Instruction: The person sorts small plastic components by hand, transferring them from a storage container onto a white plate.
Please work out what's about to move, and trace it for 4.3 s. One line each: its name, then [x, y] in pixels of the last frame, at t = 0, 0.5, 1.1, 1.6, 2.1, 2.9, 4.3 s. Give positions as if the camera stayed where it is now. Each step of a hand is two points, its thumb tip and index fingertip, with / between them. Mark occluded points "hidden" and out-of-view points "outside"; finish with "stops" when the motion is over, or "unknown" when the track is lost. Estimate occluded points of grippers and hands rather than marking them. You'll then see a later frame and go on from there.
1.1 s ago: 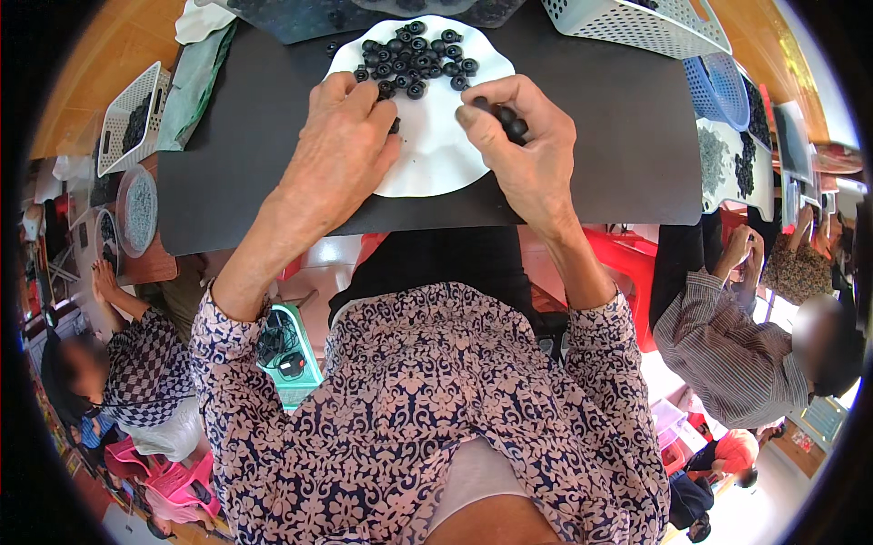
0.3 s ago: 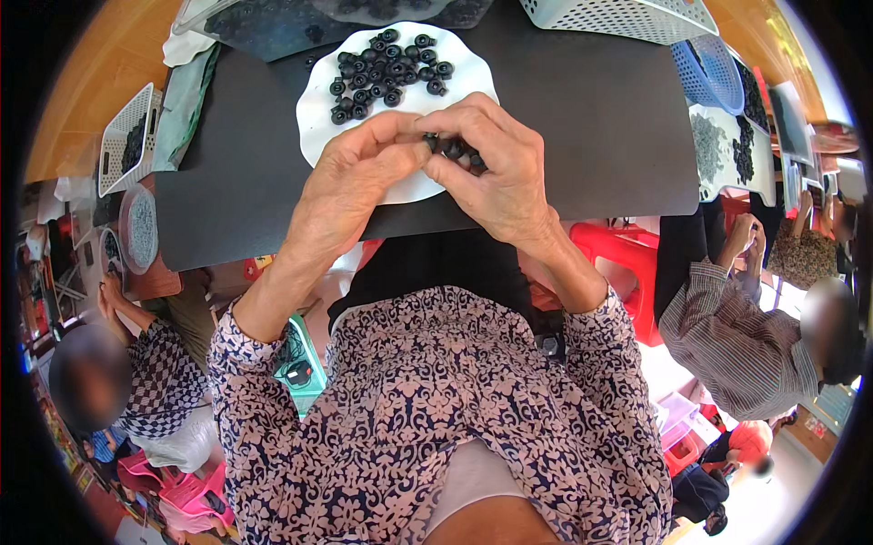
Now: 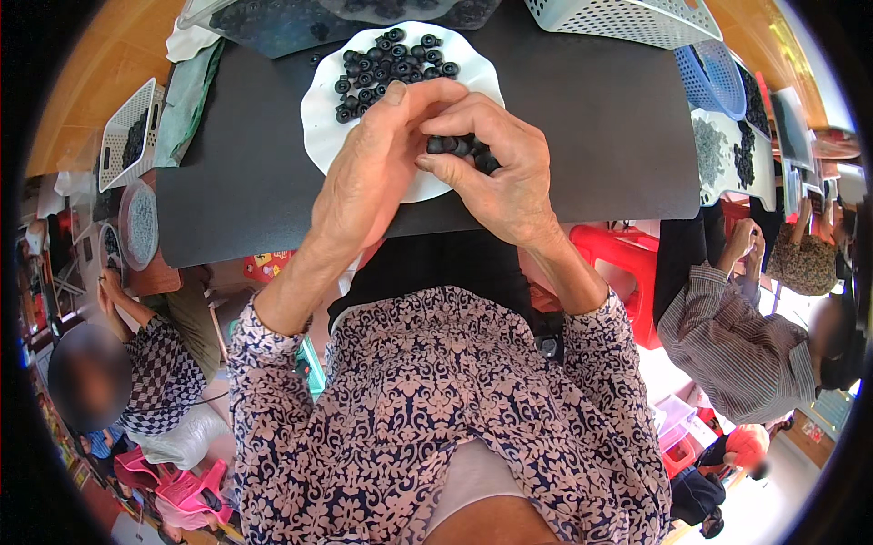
handful of black plastic components: [464, 149] [584, 27] hidden hidden hidden hidden hidden
small black plastic component: hidden hidden hidden [401, 116] [401, 116] [397, 138] [377, 131]
small black plastic component: hidden hidden hidden hidden [478, 177] [471, 182] [485, 132]
left hand: [390, 82]/[466, 95] [397, 120]/[445, 116] [416, 188]/[453, 185] [375, 180]/[381, 157] [380, 135]/[377, 117] [390, 153]/[394, 128] [376, 133]/[372, 104]
right hand: [425, 163]/[431, 136] [527, 2]/outside [429, 58]/[416, 42] [449, 88]/[440, 75] [429, 146]/[420, 123] [424, 161]/[419, 130] [449, 130]/[440, 115]

